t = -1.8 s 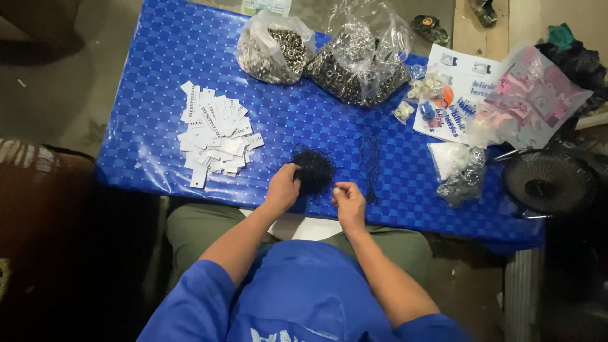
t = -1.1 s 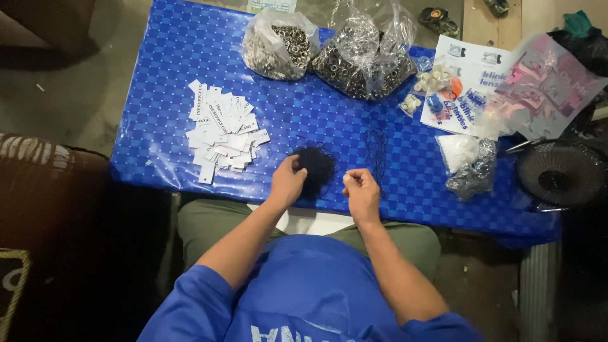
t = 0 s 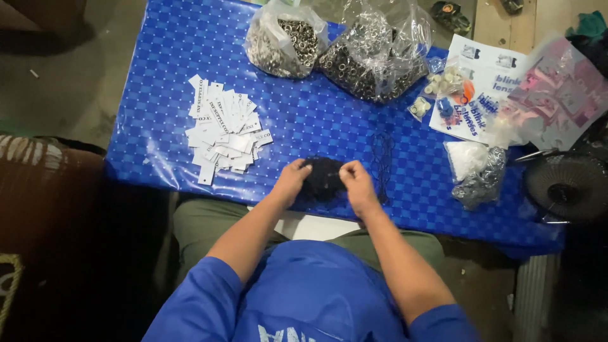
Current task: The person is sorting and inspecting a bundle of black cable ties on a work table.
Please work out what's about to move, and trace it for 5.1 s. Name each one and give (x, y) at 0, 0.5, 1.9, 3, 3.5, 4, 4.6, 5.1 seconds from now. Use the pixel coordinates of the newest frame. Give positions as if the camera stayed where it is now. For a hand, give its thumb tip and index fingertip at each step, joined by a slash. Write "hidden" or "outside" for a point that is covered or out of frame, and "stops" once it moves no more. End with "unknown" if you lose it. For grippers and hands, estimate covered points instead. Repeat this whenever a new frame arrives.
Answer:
thin black tie: hidden hidden hidden (416, 155) (386, 174) hidden hidden hidden
thin black tie: hidden hidden hidden hidden hidden hidden (342, 187) (396, 149)
left hand: (309, 165)/(312, 163) (307, 154)/(307, 155) (324, 173)/(319, 161) (315, 190)/(299, 159) (312, 200)/(313, 166) (303, 192)/(310, 168) (306, 182)/(307, 167) (309, 179)/(302, 171)
right hand: (343, 171)/(342, 170) (361, 163)/(362, 163) (340, 164)/(340, 162) (420, 141)/(419, 138) (391, 190)/(391, 189) (325, 214)/(331, 203) (354, 180)/(352, 182) (405, 126)/(404, 121)

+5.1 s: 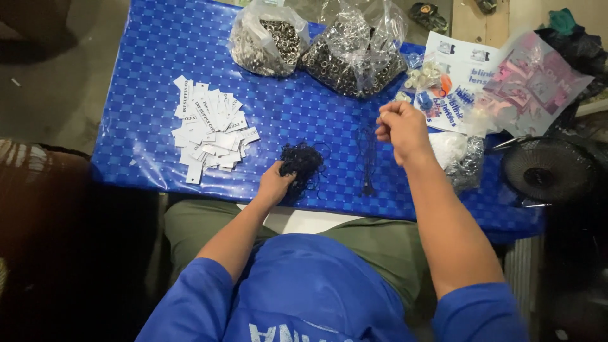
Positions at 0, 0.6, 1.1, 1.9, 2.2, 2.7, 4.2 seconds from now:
thin black tie: (377, 139) (369, 160) (377, 147) (368, 163) hidden hidden hidden
thin black tie: hidden hidden hidden hidden hidden (319, 185) (377, 157)
left hand: (295, 174)/(289, 167) (296, 178)/(287, 167) (303, 192)/(292, 169) (302, 191)/(291, 169) (302, 191)/(290, 169) (286, 179)/(282, 166) (298, 187)/(295, 158)
right hand: (384, 115)/(383, 111) (377, 174)/(378, 170) (388, 124)/(390, 118) (371, 192)/(371, 187) (361, 194)/(364, 189) (323, 198)/(326, 184) (387, 143)/(385, 137)

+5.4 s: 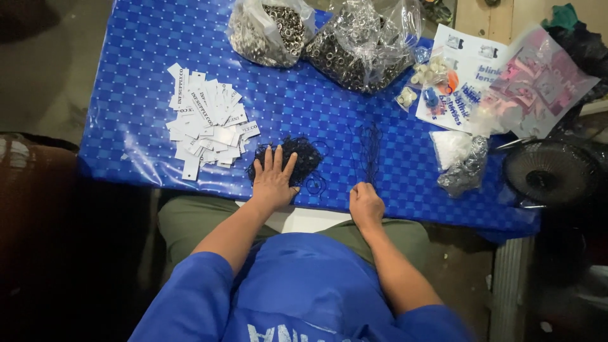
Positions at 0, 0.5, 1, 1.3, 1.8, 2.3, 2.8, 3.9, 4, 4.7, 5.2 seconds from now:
thin black tie: (314, 185) (313, 184) (323, 181) (356, 180) (424, 148) (381, 158) (369, 160) hidden hidden hidden hidden
left hand: (298, 190)/(294, 155) (297, 190)/(293, 155) (297, 191)/(293, 156) (297, 190)/(294, 156) (286, 164)/(290, 157) (283, 161)/(280, 150) (287, 161)/(284, 153) (275, 163)/(269, 153) (271, 158)/(261, 143) (276, 166)/(273, 151) (278, 167)/(271, 149)
right hand: (354, 192)/(356, 193) (315, 191)/(317, 185) (335, 184)/(334, 188) (375, 178)/(373, 182) (432, 126)/(434, 123) (384, 182)/(387, 179) (365, 187)/(367, 186) (326, 169)/(328, 155) (312, 180)/(312, 168) (318, 170)/(322, 162) (315, 158)/(318, 156)

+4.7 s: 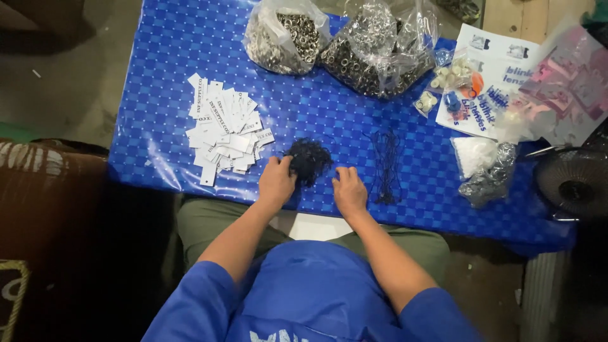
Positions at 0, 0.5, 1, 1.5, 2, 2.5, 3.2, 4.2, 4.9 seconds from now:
tangled bundle of black ties: (307, 161) (303, 162) (297, 171) (297, 171) (307, 171) (302, 171) (306, 169) (312, 172) (304, 171)
thin black tie: hidden (329, 156) (325, 180) (325, 187) (334, 184) (381, 157) (434, 136) (402, 173) hidden
left hand: (293, 174)/(290, 160) (294, 177)/(288, 159) (324, 180)/(321, 183) (330, 176)/(325, 169) (309, 179)/(301, 160) (323, 172)/(323, 171) (306, 197)/(309, 171) (305, 168)/(297, 169) (295, 176)/(290, 175)
right hand: (334, 180)/(338, 171) (332, 168)/(335, 165) (327, 189)/(329, 188) (327, 199)/(329, 198) (340, 188)/(339, 186) (387, 144)/(384, 142) (445, 113)/(442, 111) (406, 195)/(407, 192) (330, 166)/(326, 155)

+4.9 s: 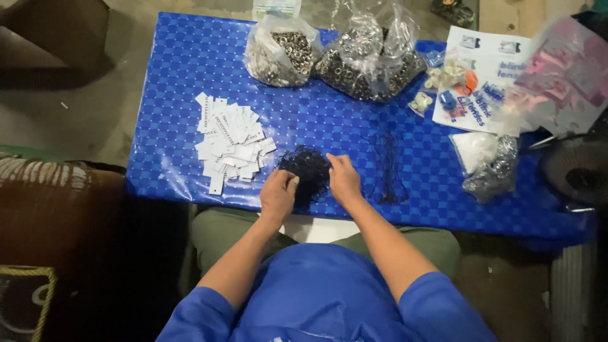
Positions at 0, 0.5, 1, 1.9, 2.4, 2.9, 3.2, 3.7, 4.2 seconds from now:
tangled bundle of black ties: (306, 174) (308, 180) (319, 177) (308, 150) (322, 163) (321, 155) (330, 168) (335, 183) (339, 179)
thin black tie: hidden (324, 173) (346, 179) (337, 174) (352, 168) (351, 152) (353, 157) (379, 156) (365, 163)
left hand: (297, 179)/(293, 179) (304, 184)/(305, 170) (308, 175)/(308, 156) (324, 176)/(322, 138) (323, 176)/(323, 158) (330, 151)/(323, 135) (349, 171)/(341, 155) (351, 183)/(345, 174) (360, 168)/(355, 154)
right hand: (332, 169)/(328, 158) (327, 177)/(328, 173) (356, 179)/(353, 176) (347, 172)/(344, 172) (362, 165)/(361, 165) (366, 146)/(363, 148) (367, 152)/(363, 152) (390, 136)/(389, 135) (361, 141)/(361, 143)

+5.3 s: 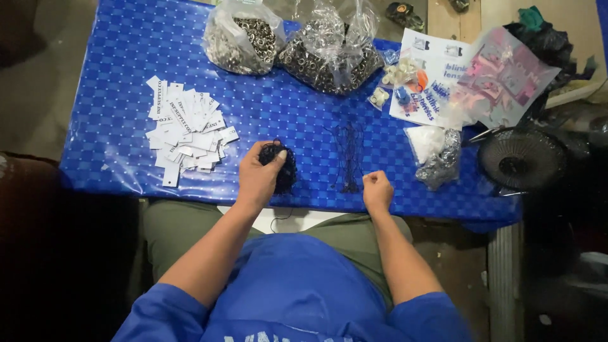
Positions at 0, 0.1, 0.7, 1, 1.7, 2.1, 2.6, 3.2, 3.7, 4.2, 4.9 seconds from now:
tangled bundle of black ties: (277, 167) (278, 169) (292, 154) (310, 129) (287, 134) (276, 142) (279, 155) (283, 157) (288, 159) (296, 144) (302, 134)
thin black tie: hidden hidden hidden (297, 175) (321, 154) (367, 122) (338, 157) hidden hidden hidden hidden
left hand: (284, 154)/(278, 147) (286, 155)/(280, 148) (297, 129)/(290, 122) (320, 102)/(314, 90) (296, 110)/(288, 98) (284, 122)/(278, 114) (286, 136)/(280, 129) (289, 137)/(282, 131) (291, 139)/(284, 129) (303, 119)/(295, 108) (309, 105)/(302, 95)
right hand: (367, 179)/(369, 179) (366, 181)/(366, 182) (307, 179)/(313, 164) (288, 185)/(292, 175) (326, 156)/(325, 154) (370, 97)/(371, 98) (330, 181)/(335, 186) (305, 202)/(307, 192) (306, 194)/(312, 176) (305, 186)/(304, 188) (303, 192)/(300, 187)

